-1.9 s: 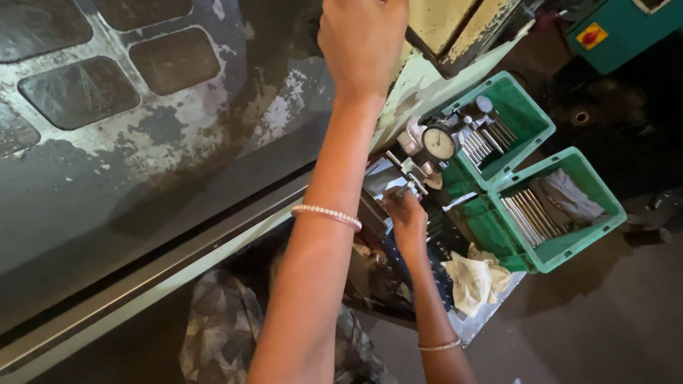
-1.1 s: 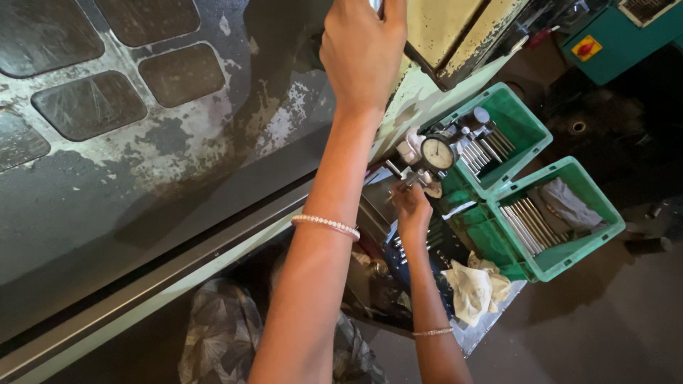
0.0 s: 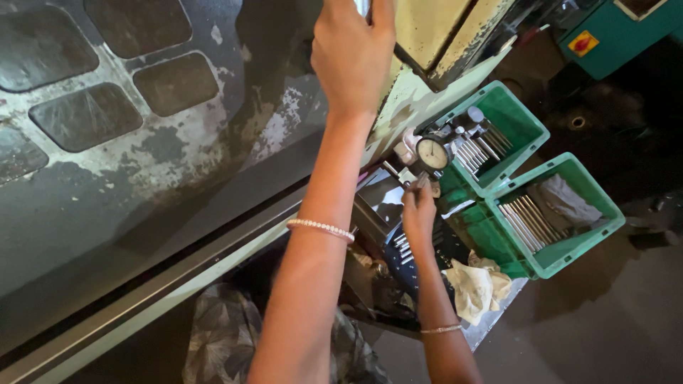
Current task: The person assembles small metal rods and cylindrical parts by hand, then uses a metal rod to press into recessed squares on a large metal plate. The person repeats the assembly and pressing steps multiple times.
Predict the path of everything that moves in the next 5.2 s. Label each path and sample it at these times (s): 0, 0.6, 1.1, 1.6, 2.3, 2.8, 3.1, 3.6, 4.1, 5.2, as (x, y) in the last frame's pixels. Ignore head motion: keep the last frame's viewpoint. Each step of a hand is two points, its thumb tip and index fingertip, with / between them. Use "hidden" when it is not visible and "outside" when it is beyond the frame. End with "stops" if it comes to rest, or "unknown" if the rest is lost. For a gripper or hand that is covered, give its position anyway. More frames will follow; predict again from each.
tan slotted metal gauge block: (410, 177) (411, 176) (342, 242) (278, 283) (304, 273) (303, 283) (304, 282) (304, 285) (306, 277) (319, 288)
machined steel rod: (419, 180) (417, 176) (348, 247) (295, 287) (319, 267) (307, 284) (305, 287) (305, 293) (302, 283) (323, 294)
left hand: outside/(356, 0) (370, 63)/(335, 15) (325, 233)/(331, 222) (254, 258)/(276, 256) (289, 271)/(300, 276) (285, 280)/(295, 278) (286, 277)/(297, 269) (285, 278)/(296, 271) (285, 272)/(298, 264) (300, 276)/(310, 285)
right hand: (407, 187)/(409, 179) (407, 179)/(416, 173) (349, 259)/(352, 244) (295, 293)/(295, 284) (334, 272)/(327, 266) (322, 300)/(318, 293) (325, 299)/(320, 297) (324, 301)/(319, 305) (325, 300)/(323, 281) (326, 321)/(324, 300)

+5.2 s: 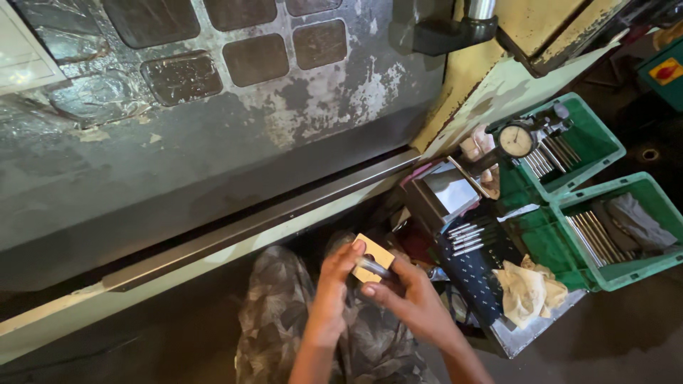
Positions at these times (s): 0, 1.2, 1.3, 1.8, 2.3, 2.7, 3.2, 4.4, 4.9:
tan slotted metal gauge block: (371, 259) (380, 249) (370, 255) (362, 250) (369, 251) (341, 272) (339, 273) (475, 174) (478, 176)
machined steel rod: (374, 267) (420, 235) (406, 236) (363, 245) (409, 227) (366, 260) (332, 283) (472, 179) (445, 199)
left hand: (355, 245)/(363, 256) (346, 237)/(356, 251) (366, 244)/(374, 257) (351, 239)/(365, 251) (358, 240)/(369, 256) (310, 231)/(336, 233) (315, 231)/(328, 234) (360, 241)/(366, 236) (367, 250)/(373, 245)
right hand: (374, 291)/(373, 273) (399, 238)/(392, 243) (387, 241)/(382, 246) (380, 258)/(380, 248) (393, 239)/(394, 246) (365, 260)/(368, 250) (342, 290)/(344, 262) (471, 188)/(480, 183) (443, 197)/(442, 194)

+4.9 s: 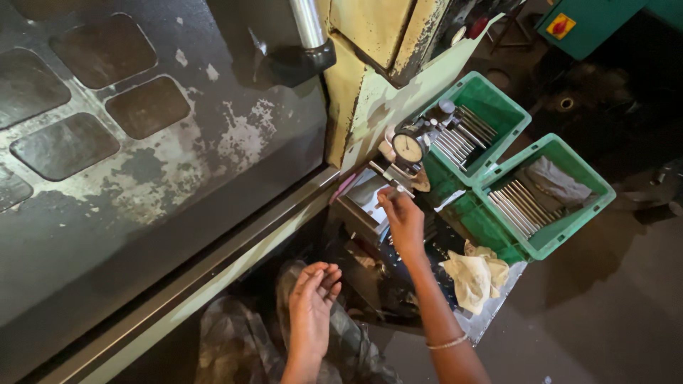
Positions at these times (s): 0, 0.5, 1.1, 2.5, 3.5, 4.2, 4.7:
machined steel rod: (384, 201) (389, 205) (389, 180) (442, 151) hidden hidden hidden
smooth steel rod: hidden hidden hidden hidden (408, 252) (411, 251) (381, 268)
left hand: (316, 275)/(322, 268) (322, 264)/(328, 258) (328, 263)/(336, 259) (396, 260)/(395, 254) (411, 262)/(375, 234) (388, 276)/(370, 242) (350, 282)/(345, 255)
right hand: (381, 199)/(380, 196) (378, 212)/(378, 209) (382, 193)/(382, 186) (432, 142)/(431, 136) (427, 215)/(433, 217) (424, 233)/(411, 245) (354, 262)/(359, 261)

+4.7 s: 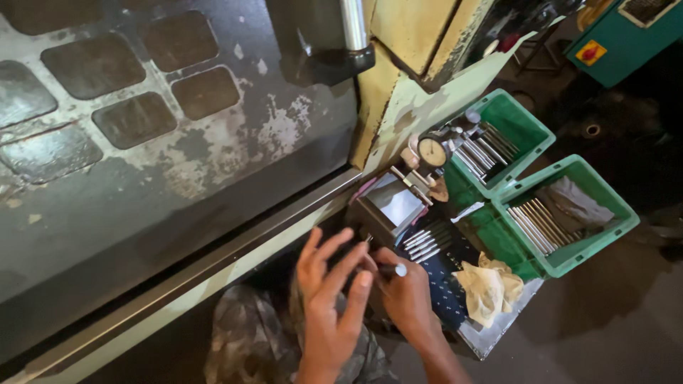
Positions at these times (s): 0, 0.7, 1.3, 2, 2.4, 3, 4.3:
smooth steel rod: (393, 270) (375, 272) (377, 273) (379, 277) (379, 272) (378, 262) (313, 145)
left hand: (364, 276)/(361, 250) (373, 273)/(375, 273) (376, 274)/(371, 273) (367, 268)/(371, 264) (369, 264)/(375, 268) (374, 272)/(371, 257) (201, 97)/(172, 66)
right hand: (367, 262)/(372, 261) (368, 281)/(371, 275) (372, 296)/(370, 284) (370, 288)/(374, 279) (372, 293)/(376, 286) (371, 287)/(383, 285) (292, 137)/(294, 118)

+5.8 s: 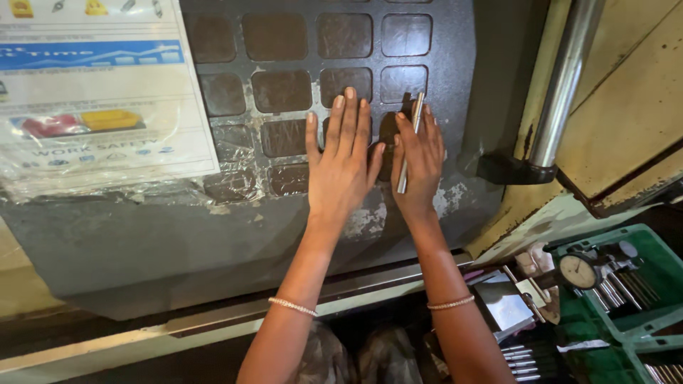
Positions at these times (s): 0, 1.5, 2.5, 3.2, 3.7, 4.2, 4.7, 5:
right hand: (399, 138)/(401, 115) (400, 142)/(399, 118) (411, 144)/(414, 121) (392, 145)/(394, 123) (407, 144)/(411, 122) (401, 150)/(401, 127) stops

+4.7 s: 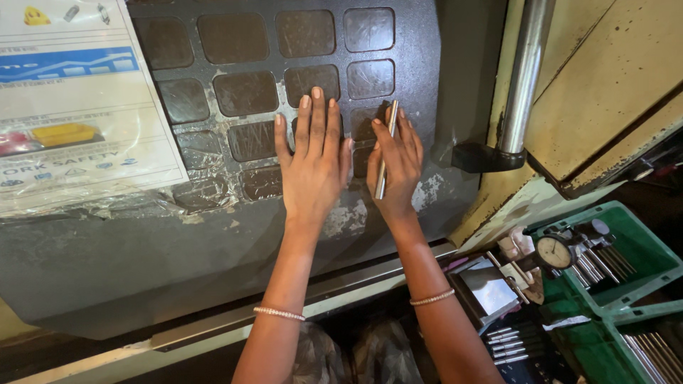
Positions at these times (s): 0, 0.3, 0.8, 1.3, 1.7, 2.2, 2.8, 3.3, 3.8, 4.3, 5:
smooth steel rod: (387, 149) (388, 150) (387, 149) (386, 149) (388, 149) (386, 149) (386, 149) (386, 149) (386, 148) (387, 148) (414, 149)
right hand: (379, 144)/(377, 122) (380, 145)/(378, 121) (380, 145)/(377, 121) (379, 144)/(376, 121) (379, 144)/(378, 121) (378, 144)/(377, 122) (379, 144)/(377, 120) (378, 145)/(377, 121) (378, 144)/(377, 120) (377, 142)/(377, 119) (404, 145)/(409, 118)

